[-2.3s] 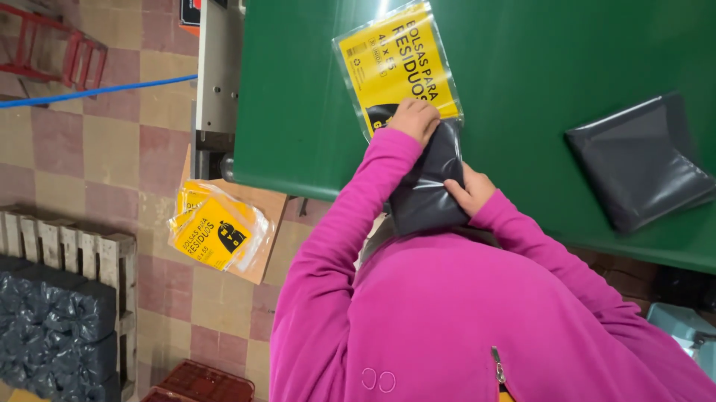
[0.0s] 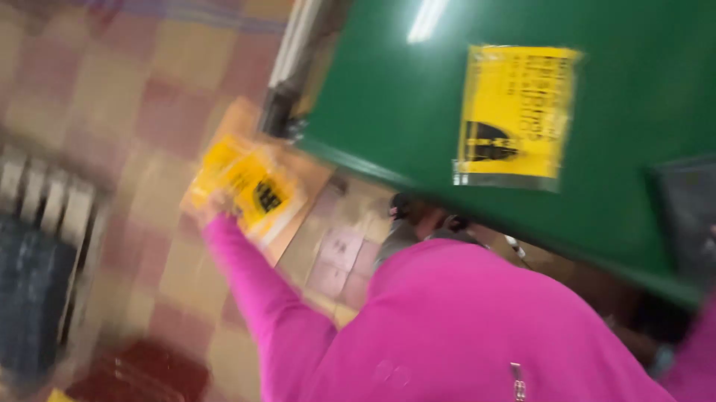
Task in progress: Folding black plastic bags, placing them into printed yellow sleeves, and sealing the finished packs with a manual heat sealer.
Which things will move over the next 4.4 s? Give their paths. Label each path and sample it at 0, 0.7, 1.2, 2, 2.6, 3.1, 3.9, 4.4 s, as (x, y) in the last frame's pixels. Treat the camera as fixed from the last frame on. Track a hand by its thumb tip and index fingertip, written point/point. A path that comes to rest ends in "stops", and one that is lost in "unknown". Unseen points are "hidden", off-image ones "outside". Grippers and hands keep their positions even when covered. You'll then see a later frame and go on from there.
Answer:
yellow printed sleeve: (244, 188) (687, 147) (674, 141) (667, 139) (675, 122) outside (646, 131) (678, 223)
black plastic bag bundle: (688, 223) (657, 220) (667, 219) (650, 262) (604, 235) (588, 233) (592, 228) (624, 280)
left hand: (220, 185)/(222, 182) (690, 196)/(690, 192) (670, 202)/(672, 195) (667, 193)/(674, 190) (678, 196)/(688, 185) outside (582, 208)/(597, 192) (619, 276)/(636, 260)
right hand: (646, 135)/(675, 108) outside outside (711, 300)/outside (664, 261)/(692, 226) (657, 243)/(683, 221) (679, 200)/(672, 201) (705, 273)/(704, 281)

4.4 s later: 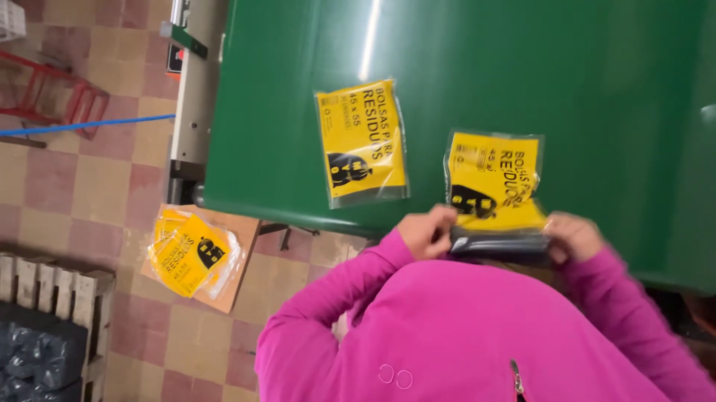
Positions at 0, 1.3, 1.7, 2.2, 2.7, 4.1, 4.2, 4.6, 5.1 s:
yellow printed sleeve: (362, 142) hidden hidden hidden hidden outside outside outside outside
yellow printed sleeve: (494, 181) (366, 130) (360, 123) (363, 121) (429, 272) outside outside outside outside
left hand: (446, 236)/(452, 219) (381, 142)/(358, 96) (382, 146)/(360, 96) (375, 140)/(353, 96) (432, 312)/(479, 278) (644, 388)/(631, 374) (648, 388)/(632, 374) (653, 385)/(639, 370) (648, 376)/(640, 360)
right hand: (545, 219)/(547, 227) (409, 176)/(420, 169) (379, 178)/(400, 156) (393, 165)/(398, 169) (444, 328)/(448, 324) outside outside outside outside

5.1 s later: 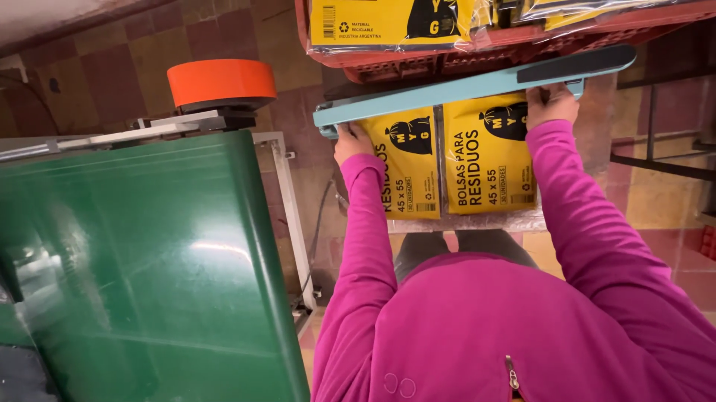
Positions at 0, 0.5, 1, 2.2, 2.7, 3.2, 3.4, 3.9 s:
light blue heat sealer arm: (474, 86) (470, 89) (463, 91) (449, 98) (437, 100) (442, 101) stops
left hand: (353, 121)/(348, 121) (476, 171)/(452, 132) (512, 186)/(503, 130) (516, 195)/(516, 155) (496, 231)/(500, 213) (390, 205)/(374, 194) (385, 199)/(360, 189) (388, 192)/(362, 184)
right hand: (532, 86)/(540, 83) (507, 97)/(510, 96) (486, 77)/(496, 65) (487, 89)/(499, 76) (488, 85)/(495, 77) (500, 87)/(503, 79) stops

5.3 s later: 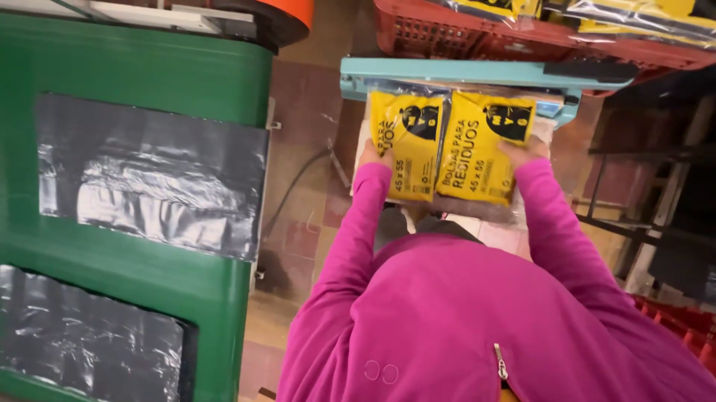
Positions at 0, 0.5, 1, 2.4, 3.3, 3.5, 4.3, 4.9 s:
yellow printed sleeve: (407, 143) (375, 121) hidden outside hidden hidden hidden hidden
yellow printed sleeve: (486, 148) (411, 163) outside outside hidden hidden hidden hidden
black plastic bag bundle: (151, 176) (151, 176) (151, 176) (151, 176) (151, 176) (151, 176) (148, 185) (178, 166)
left hand: (390, 150)/(379, 143) (387, 151)/(373, 139) outside outside outside (336, 167)/(307, 138) (158, 256)/(151, 250) (139, 233)/(148, 234)
right hand: (503, 144)/(518, 130) (431, 162)/(441, 145) (498, 23)/outside outside unknown

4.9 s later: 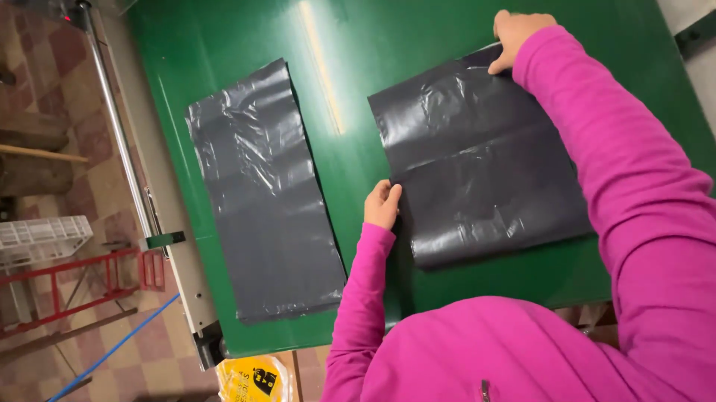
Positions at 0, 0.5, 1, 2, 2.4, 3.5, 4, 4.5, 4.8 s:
black plastic bag bundle: (475, 162) (471, 200) (479, 218) (491, 217) stops
black plastic bag bundle: (265, 192) (265, 192) (265, 192) (273, 199) (281, 182) (320, 195) (332, 183) (334, 213) (317, 217)
left hand: (399, 184)/(396, 184) (400, 186)/(393, 199) (414, 245)/(400, 233) (338, 254)/(316, 227) (291, 303)/(257, 277) (245, 261)/(242, 253) (247, 220)/(251, 218) (262, 222)/(264, 222) (221, 255)/(218, 249)
right hand: (492, 65)/(501, 23) (521, 156)/(514, 141) (538, 254)/(532, 243) (443, 263)/(449, 249) (335, 251)/(342, 254) (375, 192)/(382, 212) (285, 122)/(284, 92) (301, 230)/(282, 224) (317, 264)/(300, 253)

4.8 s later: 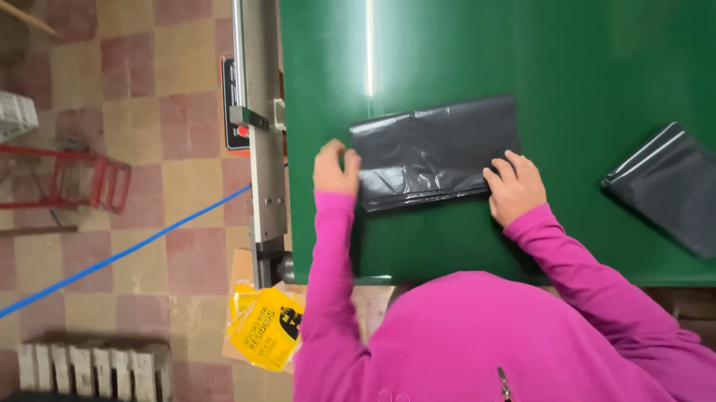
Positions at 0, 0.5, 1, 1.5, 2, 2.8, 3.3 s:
black plastic bag bundle: (436, 153) (469, 179) (489, 174) (443, 227) (467, 235) (558, 268) (502, 258)
yellow printed sleeve: hidden hidden (271, 330) (271, 330) (270, 333) (436, 169) (429, 166)
left hand: (356, 155)/(349, 150) (435, 202)/(436, 202) (457, 149)/(437, 142) (329, 299)/(322, 296) (283, 311)/(284, 313) (471, 209)/(462, 200) (485, 209)/(474, 193)
right hand: (492, 188)/(481, 169) (467, 233)/(457, 217) (534, 189)/(534, 180) (465, 207)/(458, 188) (494, 231)/(489, 218) (587, 262)/(570, 242) (524, 252)/(513, 231)

